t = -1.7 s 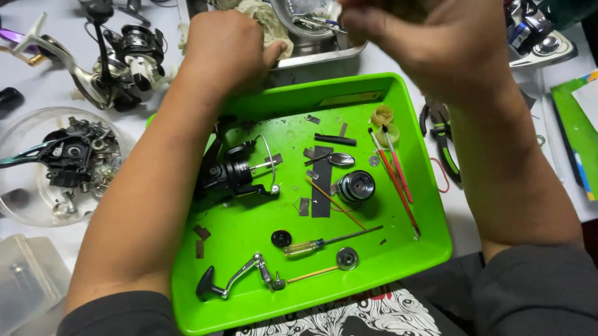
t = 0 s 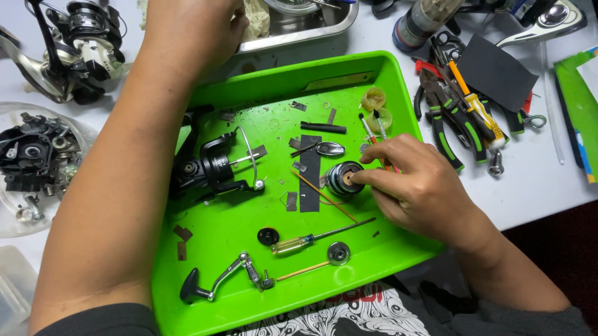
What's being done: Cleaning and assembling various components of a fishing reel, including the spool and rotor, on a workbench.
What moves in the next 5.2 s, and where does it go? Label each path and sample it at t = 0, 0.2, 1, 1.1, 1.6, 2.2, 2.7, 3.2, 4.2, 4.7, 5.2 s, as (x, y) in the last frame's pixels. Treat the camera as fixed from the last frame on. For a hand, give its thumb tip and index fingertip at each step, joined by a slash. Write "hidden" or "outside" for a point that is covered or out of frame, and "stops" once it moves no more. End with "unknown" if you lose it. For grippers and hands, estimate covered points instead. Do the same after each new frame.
crumpled off-white rag: hidden (257, 17) outside outside outside outside outside outside outside (231, 7) outside
right hand: (371, 173)/(355, 176) (373, 174)/(355, 176) outside outside outside outside outside outside outside outside outside

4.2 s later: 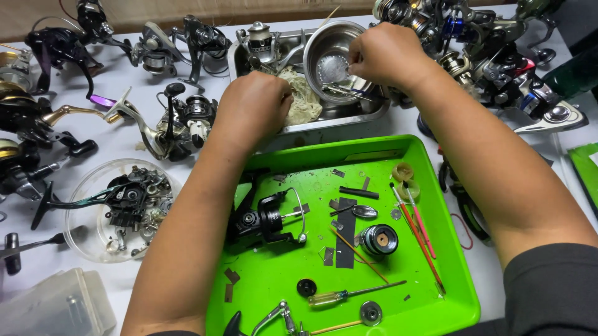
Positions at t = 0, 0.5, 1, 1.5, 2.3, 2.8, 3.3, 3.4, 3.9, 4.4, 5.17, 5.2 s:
crumpled off-white rag: (297, 96) (294, 99) (297, 90) (301, 86) (295, 81) (301, 82) (303, 84) (304, 85) (302, 85) (301, 87) (306, 92) (305, 92)
left hand: (283, 97)/(275, 110) (263, 113)/(262, 119) (295, 80)/(298, 81) (303, 89)/(301, 67) (299, 70)/(298, 63) (301, 80)/(302, 69) (305, 75)/(306, 67) (307, 75)/(304, 61) (304, 82)/(303, 69) (299, 73)/(305, 59) (304, 77)/(309, 66) (304, 77)/(309, 66)
right hand: (359, 68)/(355, 67) (341, 63)/(345, 64) (315, 80)/(316, 81) (309, 82)/(312, 84) (305, 95)/(296, 76) (314, 79)/(308, 74) (310, 83)/(304, 67) (312, 81)/(307, 72) (312, 82)/(301, 76) (306, 87)/(304, 83) (312, 83)/(306, 84) (312, 84)/(305, 82)

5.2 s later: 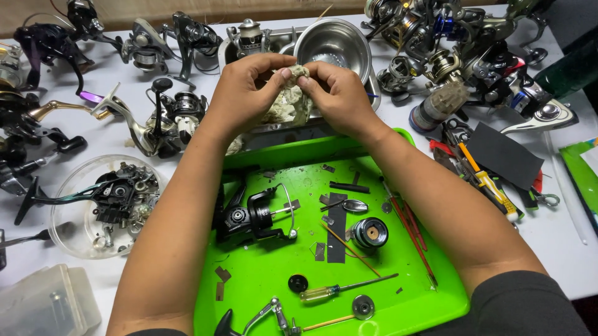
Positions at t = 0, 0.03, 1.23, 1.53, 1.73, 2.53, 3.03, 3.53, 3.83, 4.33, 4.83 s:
crumpled off-white rag: (293, 89) (293, 89) (296, 87) (295, 85) (288, 85) (285, 84) (285, 88) (278, 83) (279, 85) (285, 94) (291, 101)
flat silver metal washer: hidden hidden hidden hidden hidden hidden hidden (308, 69) (298, 71) (295, 77) (293, 84)
left hand: (291, 73)/(297, 63) (291, 74)/(297, 63) (288, 80)/(286, 77) (290, 82)/(287, 77) (278, 81)/(278, 79) (281, 78)/(282, 76) (283, 80)/(286, 79) (267, 69)/(268, 70) (266, 78)/(269, 71) (266, 98)/(276, 94) (270, 85)/(279, 77)
right hand: (300, 80)/(295, 81) (300, 80)/(293, 79) (293, 84)/(293, 79) (292, 83)/(288, 78) (290, 84)/(283, 80) (289, 84)/(293, 76) (290, 81)/(291, 79) (308, 69)/(307, 58) (300, 77)/(296, 66) (300, 79)/(292, 70) (298, 85)/(291, 73)

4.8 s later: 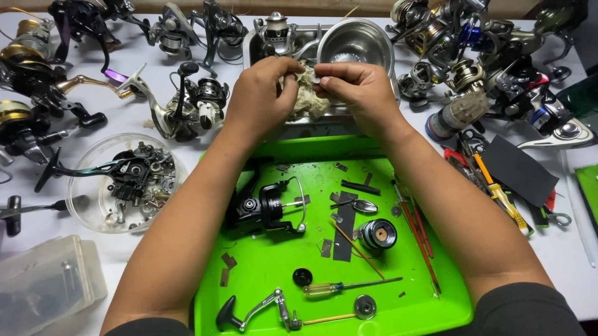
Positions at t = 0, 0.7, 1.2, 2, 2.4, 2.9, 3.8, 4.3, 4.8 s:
black and silver reel spool: (377, 234) (377, 234) (377, 234) (377, 234) (377, 234) (377, 234) (377, 234) (383, 230) (352, 181)
flat silver metal washer: (316, 80) (308, 76) (302, 73) (359, 166) (394, 222) (383, 227) (384, 229) (386, 230) (356, 190)
left hand: (293, 79)/(303, 71) (297, 66)/(296, 74) (300, 78)/(301, 52) (309, 94)/(320, 78) (306, 90)/(313, 84) (302, 89)/(298, 93) (301, 87)/(293, 94) (350, 113)/(348, 120) (351, 182)/(371, 165)
right hand: (321, 81)/(315, 69) (311, 85)/(309, 90) (320, 79)/(308, 67) (404, 86)/(407, 88) (401, 227)/(397, 222) (391, 234)/(385, 227) (403, 236)/(387, 228) (382, 247)/(374, 212) (350, 201)/(354, 162)

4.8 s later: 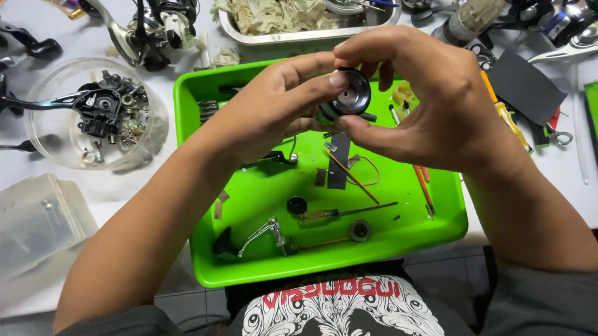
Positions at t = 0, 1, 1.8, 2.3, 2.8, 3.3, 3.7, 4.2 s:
black and silver reel spool: (344, 95) (297, 66) (309, 77) (308, 83) (305, 82) (299, 69) (296, 67) (295, 63)
flat silver metal washer: (348, 95) (295, 62) (308, 75) hidden hidden hidden hidden hidden
left hand: (342, 80)/(365, 68) (280, 53)/(295, 26) (298, 66)/(305, 41) (301, 66)/(307, 43) (300, 65)/(305, 41) (292, 61)/(296, 35) (285, 60)/(289, 39) (278, 55)/(280, 35)
right hand: (341, 111)/(345, 56) (322, 176)/(319, 167) (351, 52)/(357, 40) (322, 67)/(305, 57) (321, 64)/(304, 61) (312, 66)/(295, 56) (303, 74)/(292, 52) (289, 84)/(287, 54)

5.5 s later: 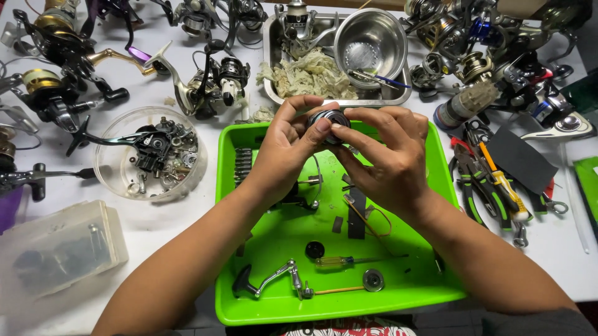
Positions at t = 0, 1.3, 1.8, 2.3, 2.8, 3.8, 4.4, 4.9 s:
black and silver reel spool: (330, 126) (333, 101) (356, 99) (378, 98) (361, 100) (364, 109) (377, 104) (377, 115)
screwdriver with clear yellow handle: (353, 260) (353, 260) (353, 260) (353, 260) (353, 260) (375, 258) (561, 72) (472, 150)
flat silver metal washer: hidden (337, 99) (359, 98) (382, 98) (363, 98) (366, 107) (380, 103) (380, 116)
thin wire retaining clip: hidden (337, 98) (360, 98) (382, 97) (363, 98) (366, 106) (380, 102) (380, 115)
left hand: (324, 125)/(322, 106) (331, 118)/(323, 76) (401, 97)/(395, 85) (392, 118)/(390, 78) (380, 118)/(379, 83) (389, 123)/(385, 95) (396, 125)/(396, 86) (396, 136)/(380, 98)
right hand: (335, 140)/(334, 129) (436, 140)/(421, 158) (424, 196)/(424, 185) (535, 191)/(535, 173) (451, 211)/(448, 199) (394, 260)/(402, 258) (465, 82)/(497, 70) (412, 131)/(428, 127)

